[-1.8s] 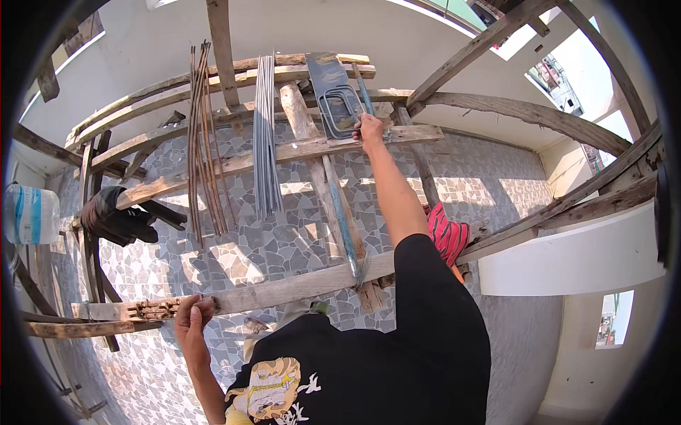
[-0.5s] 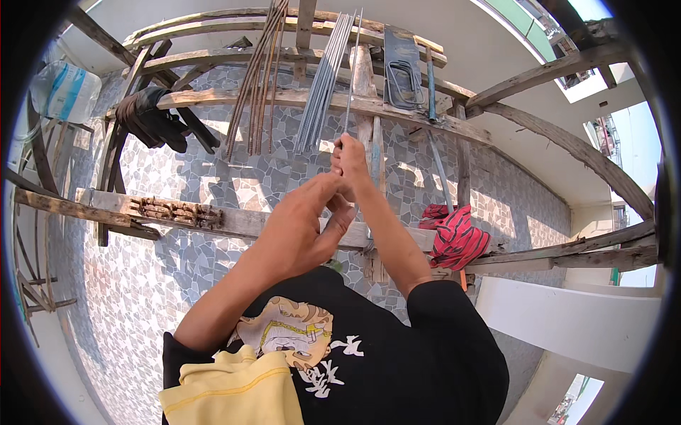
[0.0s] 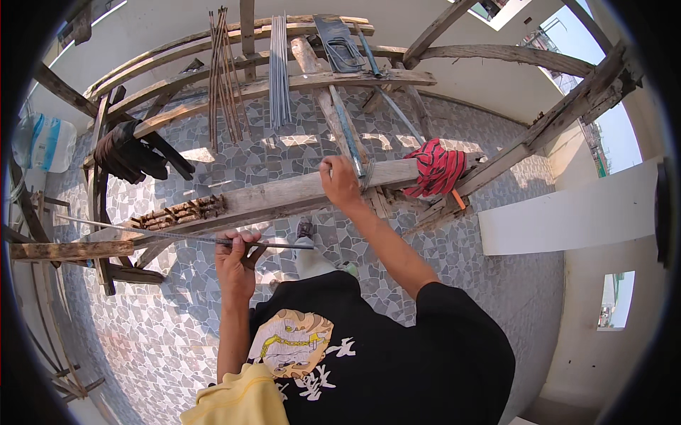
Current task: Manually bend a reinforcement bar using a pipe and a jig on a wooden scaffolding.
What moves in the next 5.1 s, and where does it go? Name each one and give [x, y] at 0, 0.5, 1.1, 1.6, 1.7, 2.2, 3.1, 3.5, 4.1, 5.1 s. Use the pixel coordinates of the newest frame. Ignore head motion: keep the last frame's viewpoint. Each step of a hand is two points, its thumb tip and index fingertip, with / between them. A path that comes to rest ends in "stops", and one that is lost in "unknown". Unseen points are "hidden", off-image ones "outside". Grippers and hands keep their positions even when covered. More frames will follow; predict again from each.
thin gray rebar rod: [186, 236] [161, 349] [144, 296] [132, 315] [128, 303] [179, 183] [212, 162] stops
blue steel pipe with pale gray tip: [347, 131] [348, 130] [310, 240] [309, 242] [307, 247] [369, 250] [247, 176] [206, 277] [167, 279] [139, 382]
dark blue steel pipe with rusty end: [367, 51] [367, 51] [367, 51] [367, 51] [367, 51] [367, 51] [367, 51] [366, 46] [337, 113] [272, 334]
left hand: [236, 238]/[236, 235] [177, 329]/[175, 325] [157, 281]/[153, 277] [153, 296]/[151, 293] [158, 288]/[157, 285] [213, 204]/[215, 204] [258, 177]/[259, 176] [205, 269]/[203, 270] [149, 268]/[161, 280] [120, 366]/[118, 370]
right hand: [323, 169]/[329, 164] [352, 162]/[355, 162] [350, 261]/[347, 251] [353, 245]/[349, 235] [351, 243]/[345, 234] [391, 275]/[389, 270] [366, 88]/[366, 89] [372, 73]/[377, 71] [372, 156]/[366, 161] [340, 317]/[336, 307]

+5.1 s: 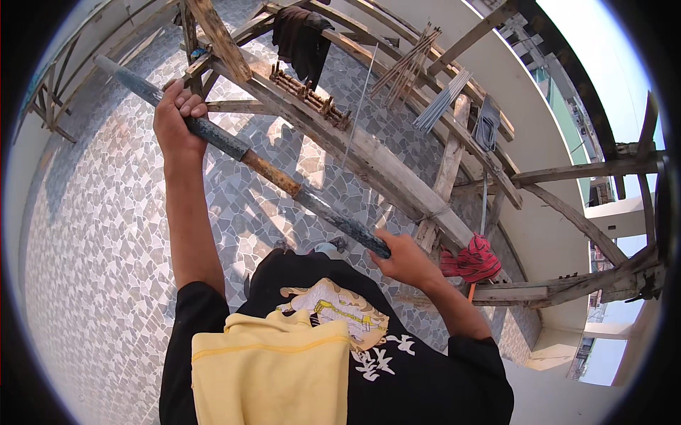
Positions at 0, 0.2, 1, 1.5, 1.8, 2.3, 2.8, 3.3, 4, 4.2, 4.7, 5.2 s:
thin gray rebar rod: [360, 104] [360, 104] [360, 104] [360, 104] [360, 104] [360, 104] [360, 104] [363, 102] [282, 64] [271, 69] [282, 68] [259, 108]
blue steel pipe with pale gray tip: [173, 108] [162, 112] [164, 101] [161, 83] [163, 67] [136, 102] [329, 107] [423, 209] [371, 218] [362, 210] [350, 197] [344, 203]
dark blue steel pipe with rusty end: [322, 209] [312, 209] [297, 167] [279, 147] [275, 159] [288, 205] [369, 187] [412, 274] [402, 284] [400, 278] [415, 269] [412, 263]
left hand: [181, 81]/[175, 81] [164, 88]/[159, 93] [185, 82]/[175, 84] [196, 66]/[186, 66] [171, 52]/[168, 59] [121, 57]/[146, 123] [357, 150]/[355, 150] [357, 149]/[356, 152] [308, 64]/[312, 67] [298, 68]/[303, 72] [313, 88]/[322, 88] [239, 67]/[251, 67]
right hand: [370, 257]/[372, 248] [369, 257]/[368, 250] [352, 208]/[351, 199] [333, 191]/[329, 180] [331, 215]/[326, 213] [358, 237]/[370, 237] [368, 227]/[374, 233] [391, 296]/[392, 308] [397, 299]/[403, 304] [397, 293]/[402, 296] [414, 279]/[418, 281] [414, 272]/[419, 273]

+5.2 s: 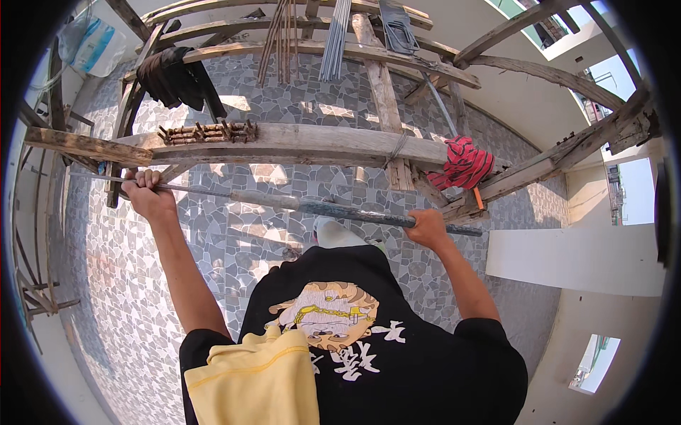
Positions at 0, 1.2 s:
thin gray rebar rod: [170, 187] [214, 135]
blue steel pipe with pale gray tip: [300, 205] [317, 147]
dark blue steel pipe with rusty end: [397, 221] [404, 142]
left hand: [124, 179]/[132, 170] [237, 140]/[241, 141]
right hand: [405, 224]/[410, 221] [391, 153]/[397, 146]

